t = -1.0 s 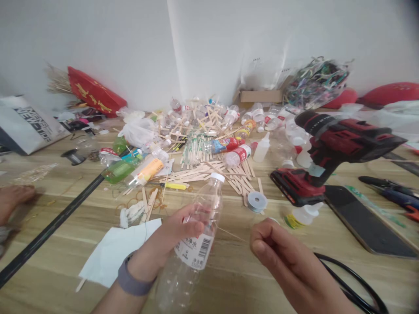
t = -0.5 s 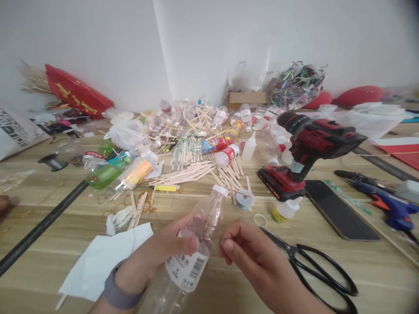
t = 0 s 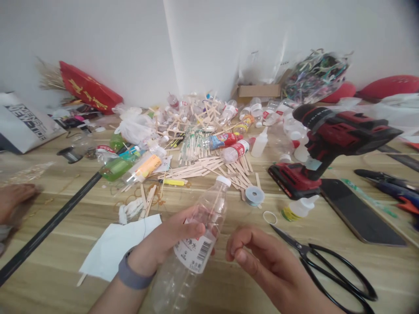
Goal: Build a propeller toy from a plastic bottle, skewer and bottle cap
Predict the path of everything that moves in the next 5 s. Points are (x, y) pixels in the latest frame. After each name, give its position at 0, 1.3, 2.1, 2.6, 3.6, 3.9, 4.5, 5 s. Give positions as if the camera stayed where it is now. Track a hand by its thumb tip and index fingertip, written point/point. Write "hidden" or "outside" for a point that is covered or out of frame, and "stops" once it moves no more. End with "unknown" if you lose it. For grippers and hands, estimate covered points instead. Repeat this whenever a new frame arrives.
clear plastic bottle with wooden skewer: (192, 250) (181, 236) (190, 249) (179, 235) (191, 223) (201, 217) (226, 204) (225, 201)
thin cut rubber band strand: (224, 260) (285, 234) (220, 238) (263, 263) (260, 239) (260, 233) stops
left hand: (209, 226)/(216, 221) (190, 207)/(199, 202) (204, 217)/(210, 213) (189, 208)/(198, 204) (197, 195)/(202, 203) (201, 190)/(210, 200) (211, 208)/(211, 213) (217, 251)/(224, 248)
right hand: (234, 247)/(234, 261) (287, 225)/(282, 223) (227, 238)/(229, 252) (264, 238)/(275, 259) (244, 239)/(239, 231) (202, 302)/outside (222, 257)/(216, 267) (217, 253)/(220, 273)

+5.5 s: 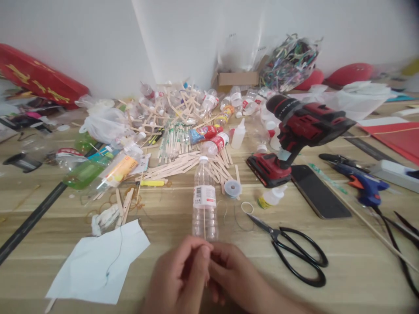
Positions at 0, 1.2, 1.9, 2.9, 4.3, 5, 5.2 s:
yellow rubber band: hidden hidden hidden hidden (214, 273) (216, 253) (216, 251)
left hand: (206, 241)/(210, 259) (188, 241)/(192, 241) (181, 224)/(184, 230) (176, 187)/(176, 187) (206, 272)/(212, 276) (218, 255)/(216, 255) (218, 257)/(216, 252)
right hand: (195, 257)/(202, 276) (202, 251)/(211, 276) (201, 252)/(208, 272) (203, 255)/(215, 276) (220, 275)/(221, 289) (218, 256)/(219, 268) (220, 251)/(220, 261)

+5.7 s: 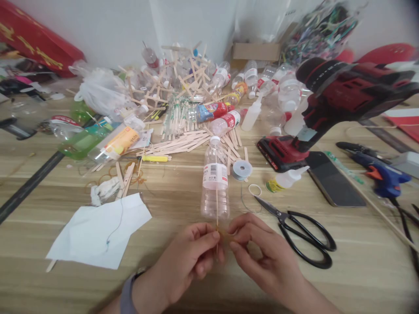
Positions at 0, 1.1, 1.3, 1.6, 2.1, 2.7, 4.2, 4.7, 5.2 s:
clear plastic bottle with wooden skewer: (215, 179) (221, 183) (220, 180) (219, 180) (217, 179) (218, 178) (220, 172) (226, 175) (225, 175)
yellow rubber band: (225, 235) (223, 239) (225, 237) (223, 232) (216, 227) (215, 236) (201, 230) (200, 230) (196, 238)
left hand: (224, 231)/(218, 246) (222, 228)/(214, 236) (223, 228)/(214, 239) (219, 227)/(211, 236) (218, 236)/(216, 228) (217, 245)/(214, 231) (206, 235)/(207, 250) (209, 238)/(205, 244) (190, 254)/(192, 267)
right hand: (234, 241)/(238, 255) (231, 241)/(243, 254) (234, 236)/(239, 242) (235, 241)/(229, 251) (225, 248)/(218, 246) (209, 232)/(219, 247) (188, 222)/(190, 247) (191, 225)/(190, 240) (187, 222)/(186, 235)

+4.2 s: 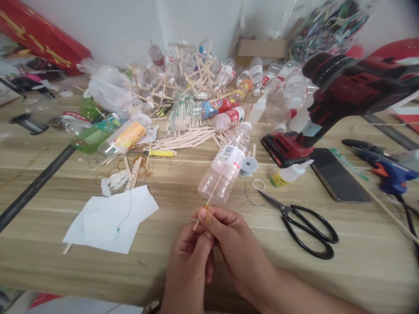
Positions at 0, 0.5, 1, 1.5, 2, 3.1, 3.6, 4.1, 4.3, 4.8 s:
clear plastic bottle with wooden skewer: (227, 164) (232, 167) (232, 166) (228, 158) (234, 156) (229, 157) (227, 159) (215, 162) (208, 169) (205, 164)
yellow rubber band: (208, 217) (207, 218) (203, 224) (206, 231) (220, 212) (221, 212) (223, 216) (219, 213) (220, 216) (221, 211)
left hand: (213, 222)/(213, 237) (215, 225)/(211, 232) (197, 239)/(200, 250) (195, 243)/(198, 242) (188, 216)/(195, 219) (201, 215)/(201, 219) (233, 221)/(228, 240) (230, 216)/(222, 233) (231, 215)/(225, 231) (225, 208)/(217, 219)
right hand: (197, 208)/(198, 232) (199, 211)/(198, 226) (196, 208)/(194, 221) (208, 217)/(209, 231) (220, 213)/(218, 230) (218, 214)/(218, 232) (219, 218)/(219, 239) (219, 214)/(217, 226) (219, 213)/(219, 225) (240, 227)/(239, 233)

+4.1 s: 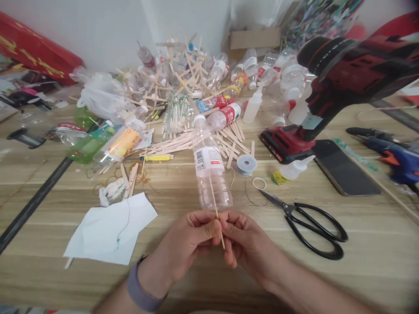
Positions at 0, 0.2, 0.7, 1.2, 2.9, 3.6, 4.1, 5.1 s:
clear plastic bottle with wooden skewer: (209, 165) (203, 173) (200, 167) (200, 167) (206, 164) (213, 155) (215, 157) (218, 165)
yellow rubber band: (217, 219) (218, 222) (219, 217) (214, 213) (220, 218) (225, 211) (223, 219) (223, 224)
left hand: (228, 222)/(221, 240) (228, 222)/(224, 238) (223, 213)/(216, 225) (222, 209)/(217, 223) (221, 251)/(225, 258) (215, 214)/(220, 220) (230, 221)/(226, 238) (235, 222)/(226, 235)
right hand: (217, 220)/(216, 233) (216, 220)/(218, 231) (239, 233)/(239, 239) (222, 240)/(217, 245) (225, 216)/(224, 233) (227, 222)/(225, 239) (219, 228)/(217, 254) (221, 213)/(230, 223)

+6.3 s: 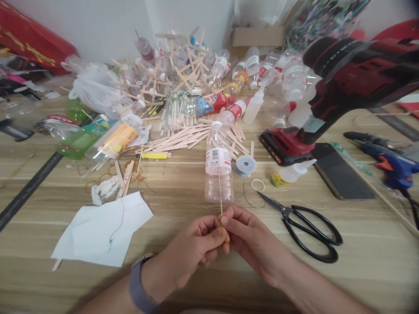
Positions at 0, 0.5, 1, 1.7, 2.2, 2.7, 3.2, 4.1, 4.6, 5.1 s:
clear plastic bottle with wooden skewer: (218, 165) (220, 161) (224, 162) (217, 157) (212, 159) (210, 164) (222, 158) (243, 155) (222, 154) (211, 165)
yellow rubber band: (222, 226) (217, 211) (225, 215) (220, 211) (224, 217) (222, 220) (227, 213) (226, 212) (227, 224) (219, 219)
left hand: (233, 228)/(224, 240) (223, 214)/(216, 228) (226, 221)/(216, 233) (227, 221)/(219, 237) (226, 221)/(217, 237) (232, 230)/(223, 245) (233, 224)/(227, 237) (215, 225)/(209, 239) (231, 239)/(212, 279) (215, 222)/(213, 241)
right hand: (220, 215)/(226, 227) (216, 224)/(218, 228) (228, 213)/(231, 220) (227, 219)/(222, 226) (233, 239)/(215, 235) (219, 222)/(225, 238) (223, 216)/(228, 232) (223, 211)/(225, 223) (220, 213)/(227, 233) (216, 220)/(221, 236)

